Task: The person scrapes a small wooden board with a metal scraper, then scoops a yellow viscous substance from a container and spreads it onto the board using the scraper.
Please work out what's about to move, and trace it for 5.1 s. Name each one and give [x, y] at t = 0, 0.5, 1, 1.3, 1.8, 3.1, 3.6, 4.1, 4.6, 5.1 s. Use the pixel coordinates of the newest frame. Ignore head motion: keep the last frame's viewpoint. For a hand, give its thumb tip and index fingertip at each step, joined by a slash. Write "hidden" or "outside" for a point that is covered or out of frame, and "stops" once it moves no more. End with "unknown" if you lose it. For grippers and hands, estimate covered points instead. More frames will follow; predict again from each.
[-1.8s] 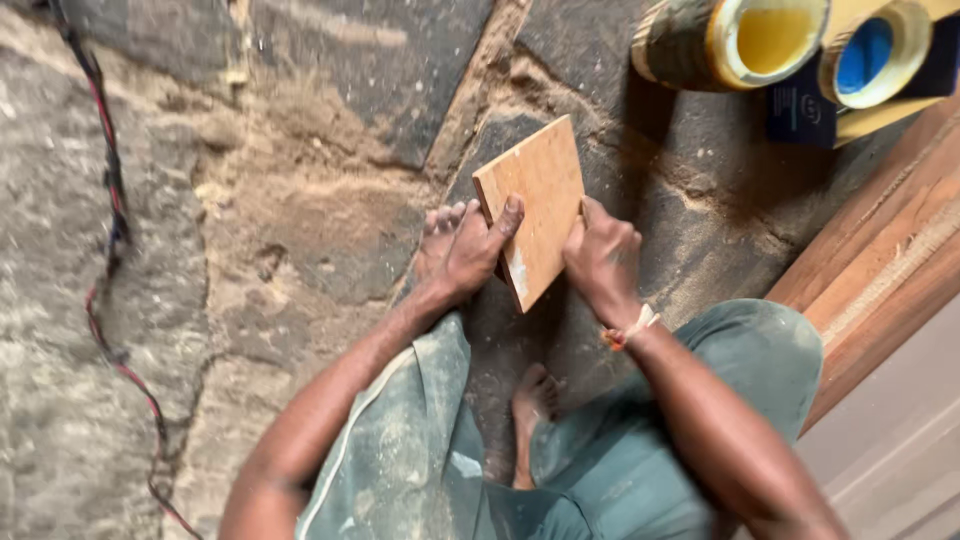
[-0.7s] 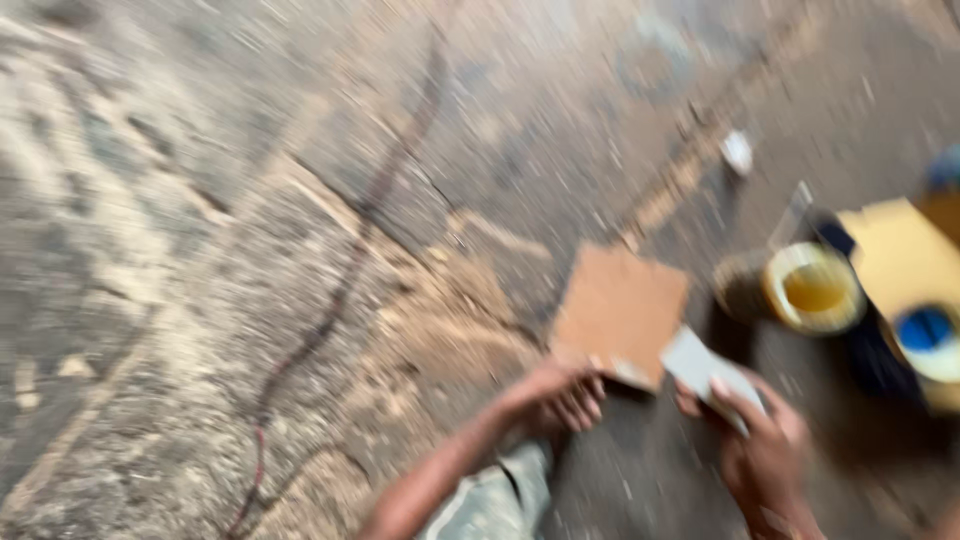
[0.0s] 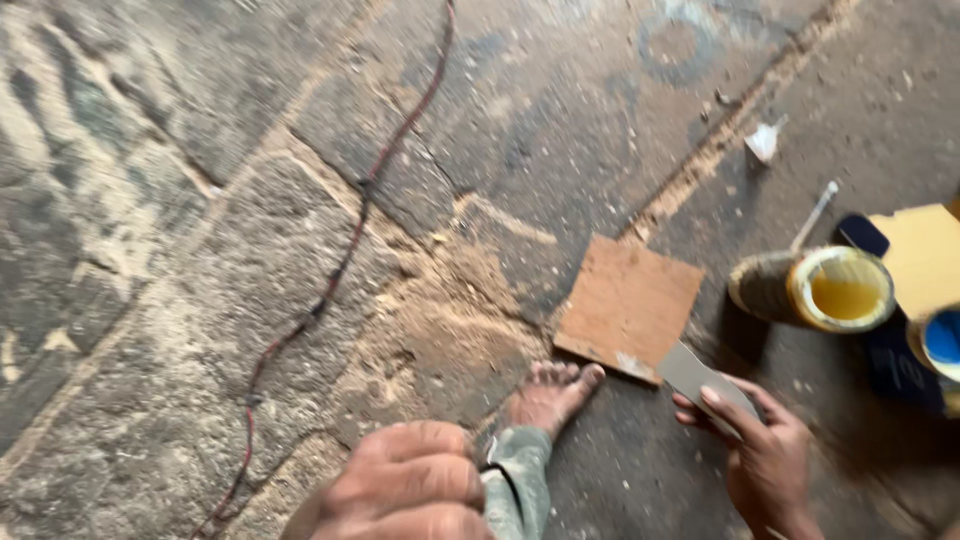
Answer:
flat grey and white scraper: [705, 387] [686, 385] [688, 375] [675, 370] [629, 321] [670, 357] [757, 429] [953, 506] [915, 474] [887, 456]
stained jar of yellow resin: [813, 288] [813, 288] [813, 288] [813, 288] [813, 288] [813, 288] [765, 292] [790, 304] [707, 274] [690, 254]
left hand: [500, 520]/outside [491, 529]/[472, 531] [474, 518]/[464, 521] [545, 413]/[501, 405] [574, 328]/[555, 309] [712, 332]/[717, 251] [760, 337]/[755, 252] [763, 349]/[802, 271] [674, 281]/[728, 265] [651, 258]/[704, 250]
right hand: [712, 395]/[705, 381] [697, 392]/[689, 377] [697, 382]/[691, 369] [692, 373]/[685, 357] [631, 383]/[658, 333] [656, 374]/[665, 356] [755, 452]/[783, 430] [944, 519]/outside [944, 488]/[936, 469] [921, 472]/[915, 453]

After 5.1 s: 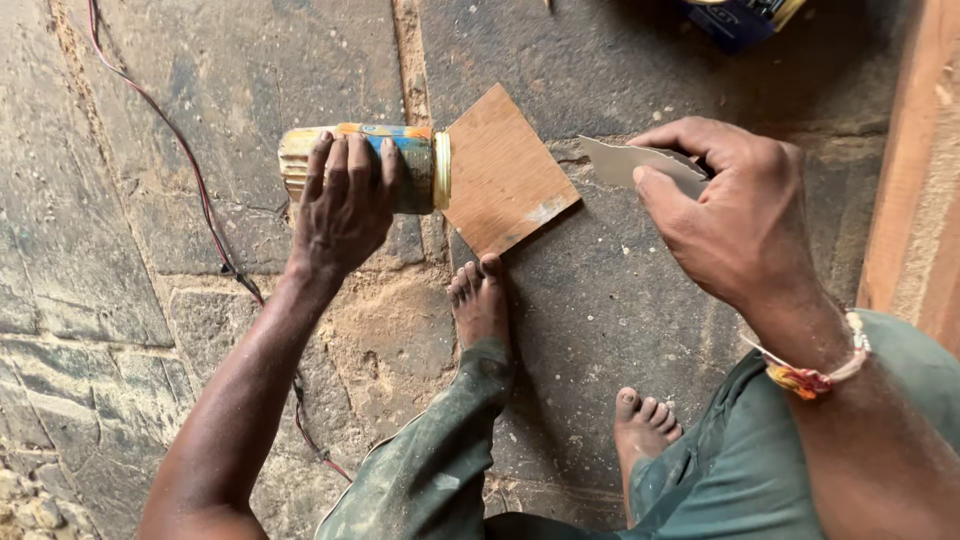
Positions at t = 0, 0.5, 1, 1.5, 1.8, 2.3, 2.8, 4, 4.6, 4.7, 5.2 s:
flat grey and white scraper: [638, 165] [619, 177] [611, 172] [612, 173] [610, 170] [604, 168] [602, 177] [594, 198] [571, 193] [559, 187] [505, 179]
stained jar of yellow resin: [367, 168] [367, 159] [379, 164] [377, 161] [374, 160] [385, 158] [384, 155] [406, 152] [418, 180] [417, 181] [410, 185]
left hand: [382, 183]/[384, 145] [391, 183]/[389, 137] [392, 186]/[405, 138] [393, 190]/[400, 140] [390, 192]/[393, 141] [393, 190]/[403, 143] [389, 192]/[398, 150] [397, 188]/[426, 150] [417, 210]/[399, 151] [420, 214]/[396, 153] [408, 214]/[408, 158]
right hand: [647, 163]/[640, 143] [641, 176]/[628, 160] [630, 170]/[617, 158] [630, 168]/[619, 153] [631, 165]/[620, 153] [630, 166]/[620, 157] [632, 175]/[625, 167] [631, 196]/[630, 181] [610, 192]/[608, 187] [595, 190]/[590, 182] [544, 200]/[517, 185]

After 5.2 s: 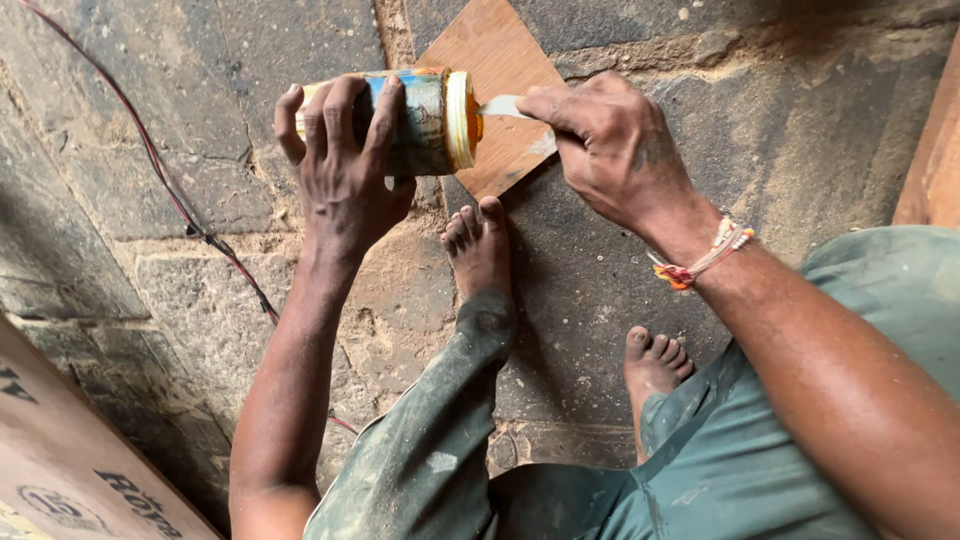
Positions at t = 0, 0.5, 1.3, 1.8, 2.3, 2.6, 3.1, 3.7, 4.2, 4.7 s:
flat grey and white scraper: [510, 105] [501, 103] [507, 92] [517, 79] [495, 91] [494, 90] [490, 116] [503, 126] [546, 163] [481, 79]
stained jar of yellow resin: [393, 123] [410, 115] [428, 106] [416, 110] [408, 116] [410, 112] [387, 100] [341, 120] [318, 130] [306, 143]
left hand: [394, 161]/[387, 87] [392, 160]/[394, 89] [402, 162]/[392, 84] [416, 165]/[367, 83] [415, 169]/[371, 84] [418, 167]/[370, 82] [413, 149]/[346, 72] [412, 156]/[324, 85] [408, 153]/[307, 85] [412, 177]/[317, 90]
right hand: [562, 127]/[528, 111] [557, 129]/[528, 109] [554, 117]/[531, 96] [564, 102]/[541, 86] [551, 111]/[519, 91] [547, 116]/[515, 93] [555, 139]/[512, 123] [561, 142]/[529, 129] [558, 199]/[546, 170] [521, 86]/[491, 59]

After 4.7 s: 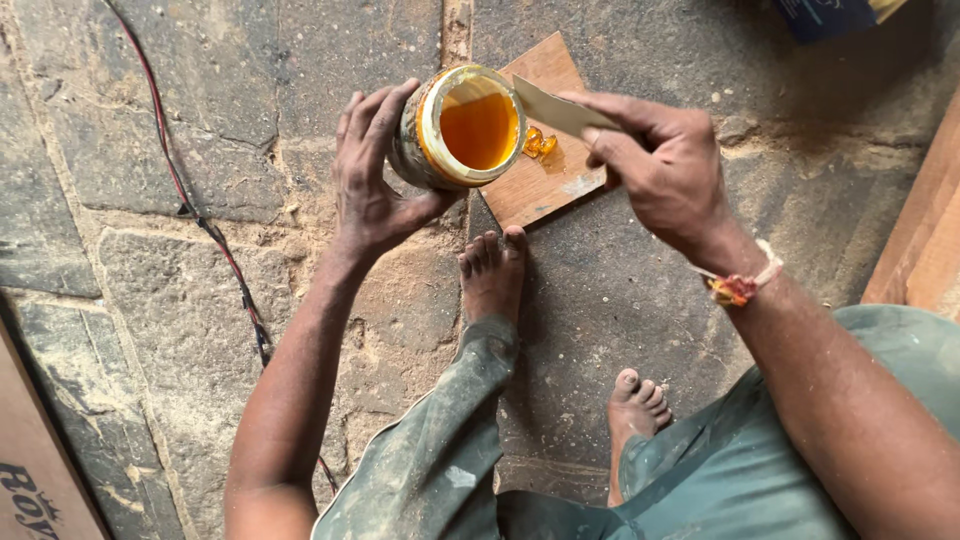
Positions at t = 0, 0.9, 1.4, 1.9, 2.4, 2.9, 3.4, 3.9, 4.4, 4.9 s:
small square wooden board: [540, 135] [540, 135] [540, 135] [540, 135] [574, 78] [624, 121] [628, 149] [617, 98] [621, 119] [621, 119]
flat grey and white scraper: [567, 112] [582, 179] [639, 191] outside [911, 12] outside outside outside outside outside
stained jar of yellow resin: [453, 131] [419, 37] outside outside stops
left hand: [465, 186]/[404, 84] [468, 88]/[369, 3] outside [485, 23]/outside [487, 57]/[473, 60] [502, 107]/[510, 108] [468, 135]/[481, 124] [524, 76]/[528, 69] outside outside
right hand: [602, 128]/[580, 98] [592, 218]/[577, 184] [671, 207]/[645, 173] outside outside outside outside outside outside outside

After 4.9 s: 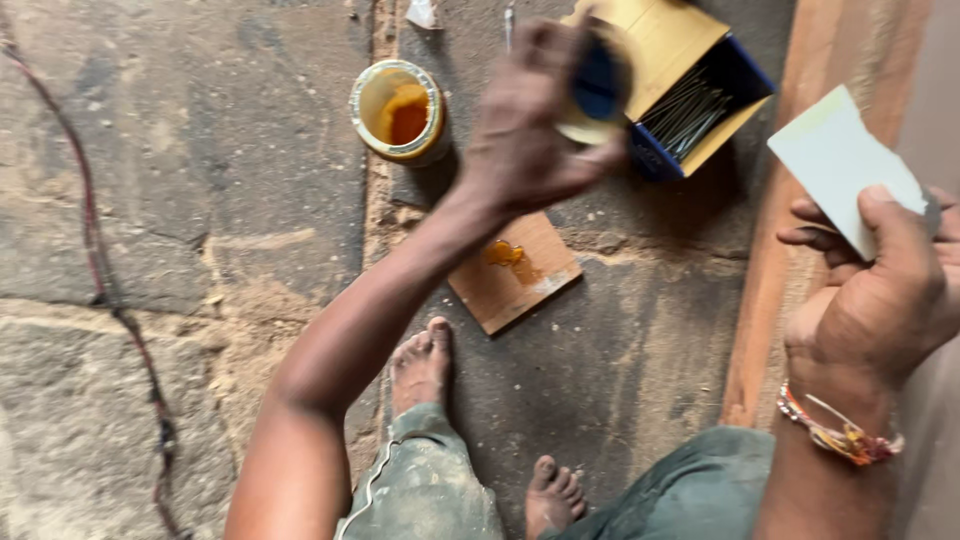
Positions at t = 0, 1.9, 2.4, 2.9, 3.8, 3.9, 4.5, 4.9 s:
flat grey and white scraper: [846, 165] outside outside outside outside outside [940, 115] [653, 172]
cream lid with blue centre: [594, 83] [414, 73] stops
blue jar with torn foil seal: hidden outside outside outside outside outside outside [299, 230]
right hand: [876, 198]/[886, 179] outside outside outside outside outside [941, 149]/[954, 140] [680, 182]/[681, 178]

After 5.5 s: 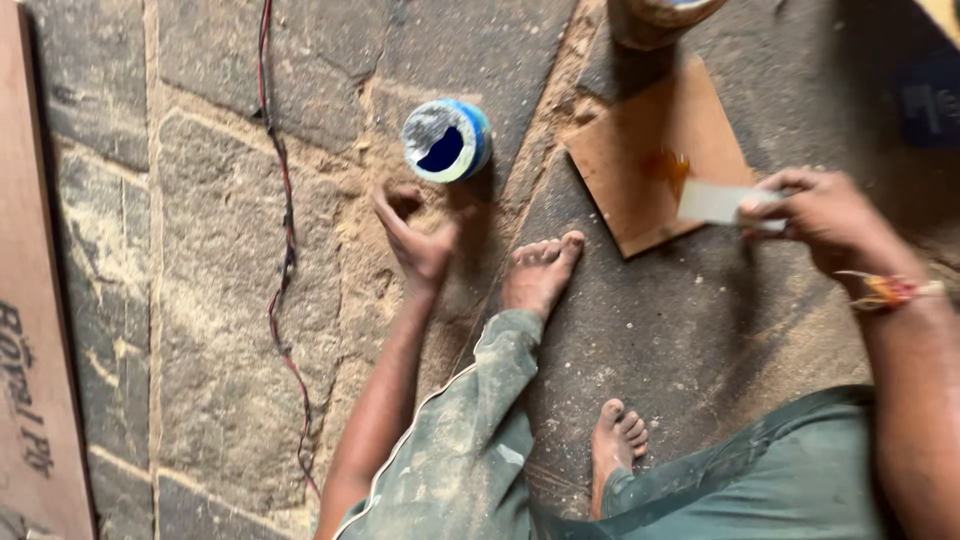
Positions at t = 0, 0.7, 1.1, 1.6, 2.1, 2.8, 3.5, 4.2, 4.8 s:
small square wooden board: [660, 159] [660, 159] [660, 159] [660, 159] [660, 159] [636, 160] [572, 152] stops
flat grey and white scraper: [727, 204] [748, 180] [749, 172] [769, 172] [745, 191] [677, 202] [650, 206] [675, 202] [660, 209]
blue jar with torn foil seal: [447, 141] [450, 164] [458, 182] [523, 168] [563, 152] [508, 155] [480, 165] [490, 148] [492, 132]
left hand: [464, 201]/[385, 166] [470, 209]/[409, 135] [492, 221]/[426, 152] [529, 202]/[492, 127] [553, 182]/[566, 112] [510, 191]/[497, 116] [483, 200]/[472, 131] [487, 177]/[490, 111] [484, 164]/[487, 102]
right hand: [752, 203]/[751, 202] [768, 182]/[769, 180] [774, 173]/[777, 170] [788, 175]/[795, 165] [772, 193]/[770, 188] [697, 193]/[696, 196] [667, 201]/[654, 189] [699, 192]/[682, 178] [699, 206]/[684, 198]

